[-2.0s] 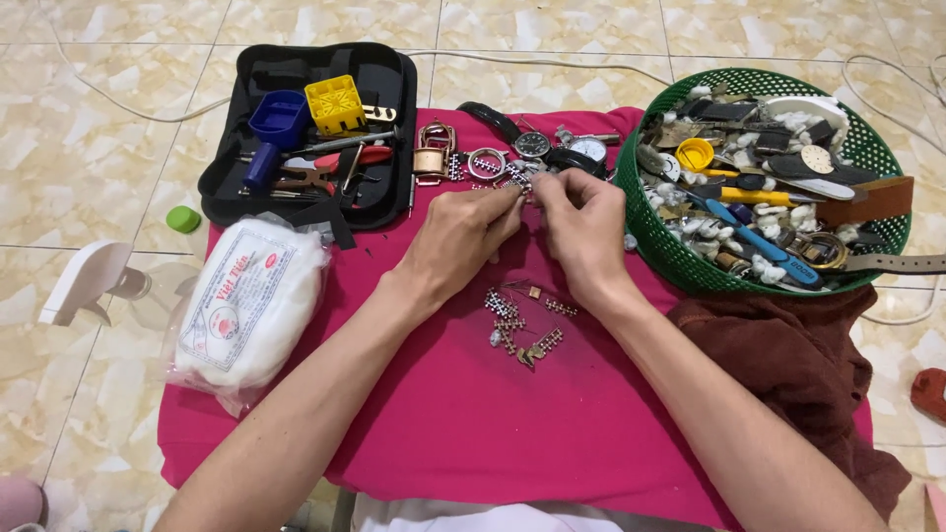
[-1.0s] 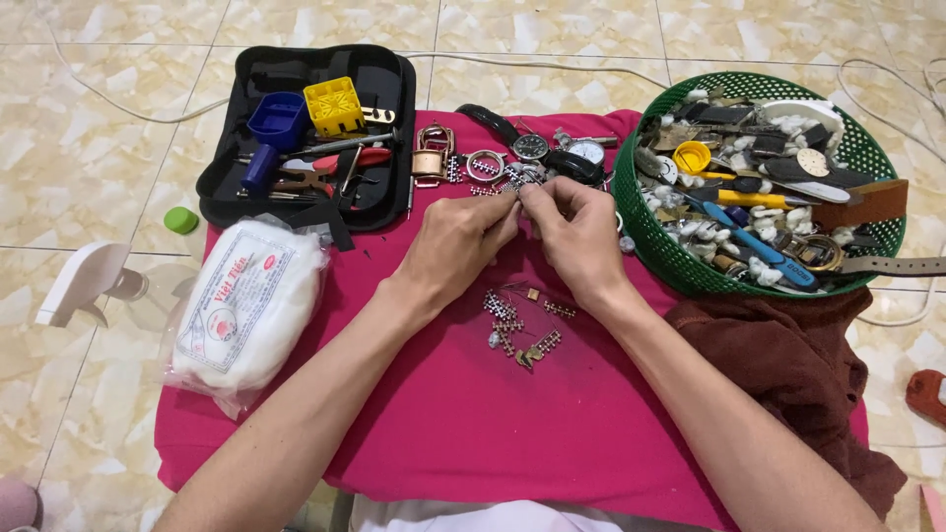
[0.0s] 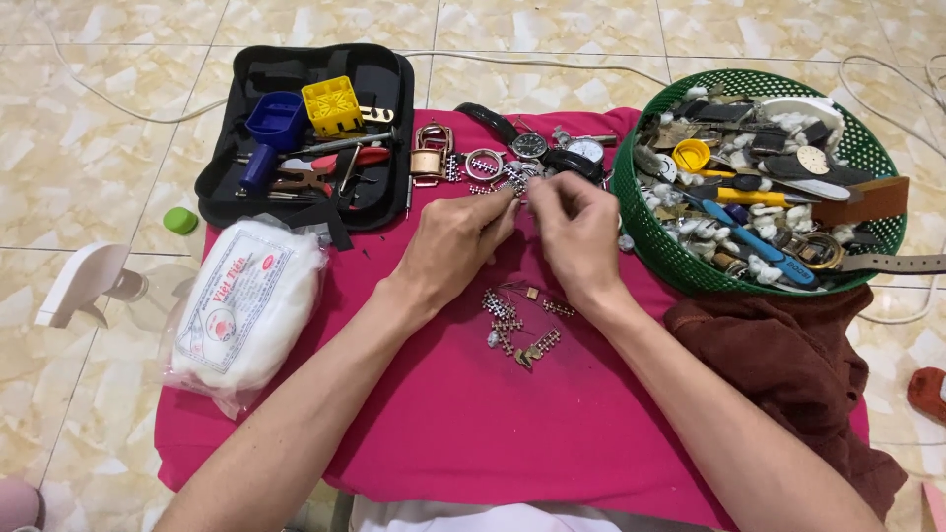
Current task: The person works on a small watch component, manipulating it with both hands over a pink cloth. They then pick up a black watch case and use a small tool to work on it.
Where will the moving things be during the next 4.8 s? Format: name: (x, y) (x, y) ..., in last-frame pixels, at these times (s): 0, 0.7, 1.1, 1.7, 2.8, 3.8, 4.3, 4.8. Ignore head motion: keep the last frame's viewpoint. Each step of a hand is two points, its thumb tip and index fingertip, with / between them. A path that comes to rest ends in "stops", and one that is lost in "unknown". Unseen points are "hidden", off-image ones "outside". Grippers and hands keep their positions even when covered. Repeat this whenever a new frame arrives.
left hand: (516, 211)/(522, 200) (516, 211)/(515, 217) (520, 210)/(516, 218) (516, 210)/(523, 199) (499, 193)/(515, 199) stops
right hand: (530, 185)/(524, 210) (529, 187)/(525, 214) (550, 181)/(542, 208) (530, 190)/(525, 204) (527, 192)/(523, 196) (525, 190)/(527, 206) (523, 188)/(525, 204) (518, 194)/(522, 207)

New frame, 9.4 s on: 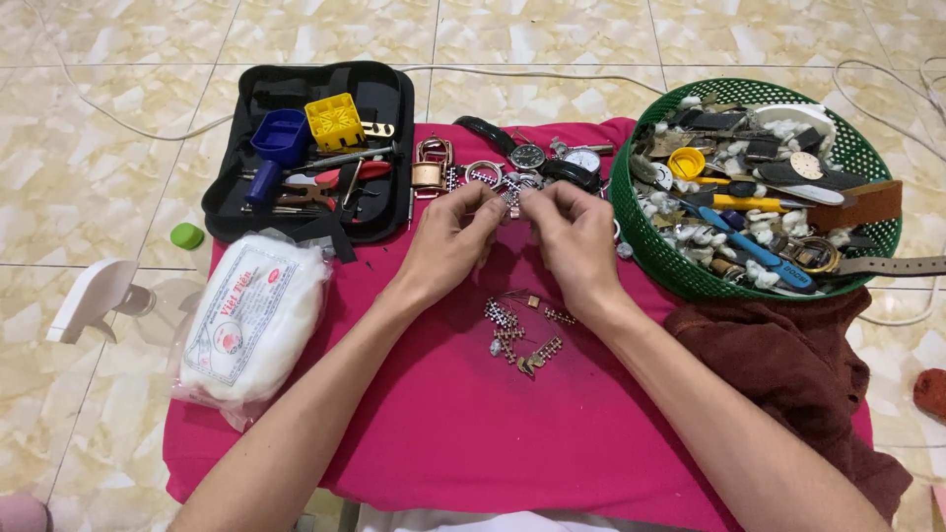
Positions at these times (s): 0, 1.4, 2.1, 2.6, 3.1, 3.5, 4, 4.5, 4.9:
left hand: (499, 207)/(508, 226) (496, 201)/(509, 220) (511, 216)/(504, 237) (506, 183)/(514, 201) (514, 202)/(520, 169) (507, 205)/(518, 177) stops
right hand: (525, 197)/(522, 221) (523, 195)/(524, 215) (536, 184)/(529, 203) (515, 205)/(513, 216) (539, 187)/(525, 196) (523, 193)/(519, 196) (529, 195)/(524, 204) stops

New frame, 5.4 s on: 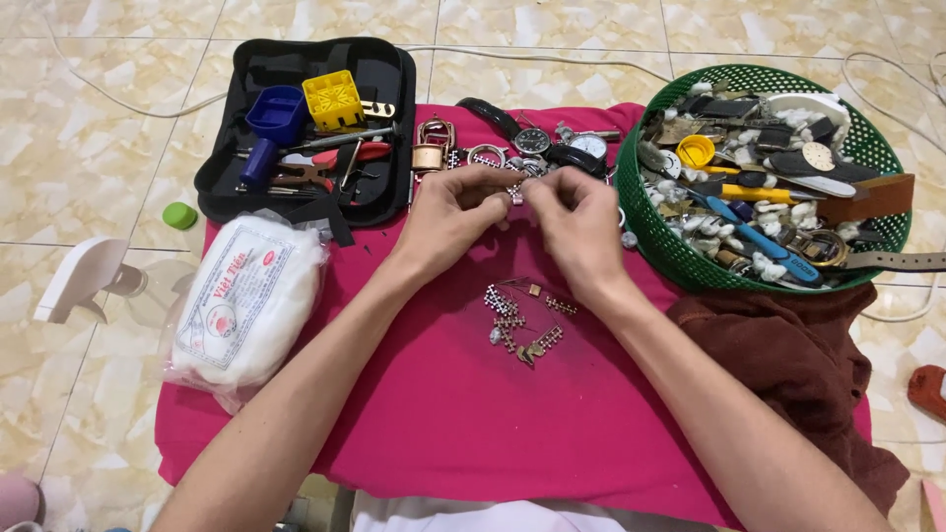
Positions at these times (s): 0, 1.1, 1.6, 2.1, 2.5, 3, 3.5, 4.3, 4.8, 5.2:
left hand: (503, 207)/(522, 179) (500, 203)/(519, 177) (500, 202)/(520, 174) (505, 203)/(519, 176) (503, 200)/(518, 176) (503, 204)/(514, 213) stops
right hand: (529, 190)/(525, 202) (520, 194)/(517, 204) (521, 190)/(518, 200) (535, 185)/(530, 198) (527, 187)/(520, 195) (520, 194)/(521, 209) (514, 194)/(520, 213) (515, 193)/(519, 212) (511, 197)/(517, 217) (527, 189)/(524, 206)

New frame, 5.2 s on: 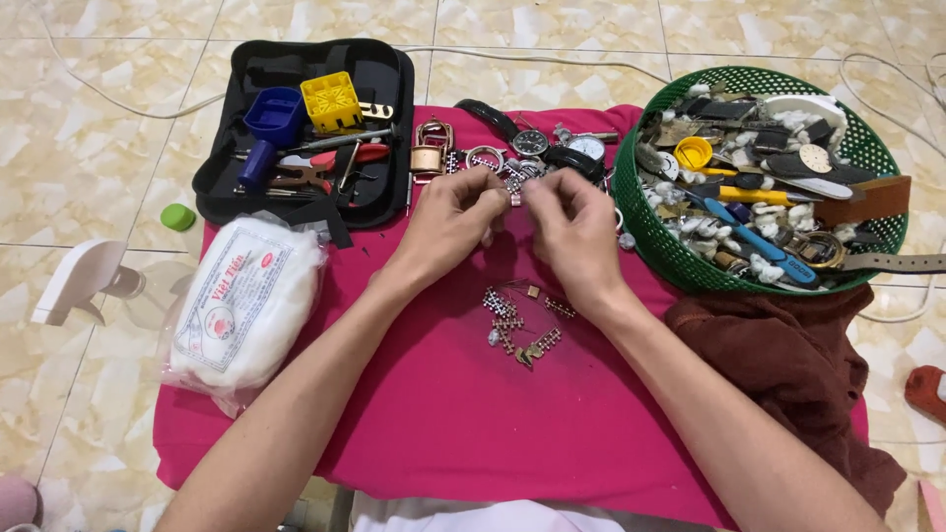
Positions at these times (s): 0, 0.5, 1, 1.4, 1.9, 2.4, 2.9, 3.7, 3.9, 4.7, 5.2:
right hand: (527, 188)/(525, 205) (521, 190)/(525, 211) (517, 197)/(523, 218) (531, 186)/(533, 210) (520, 194)/(524, 216) (520, 192)/(520, 211) (523, 190)/(523, 210) (544, 180)/(539, 167) (528, 191)/(526, 179) (543, 181)/(539, 168) (542, 181)/(537, 169)

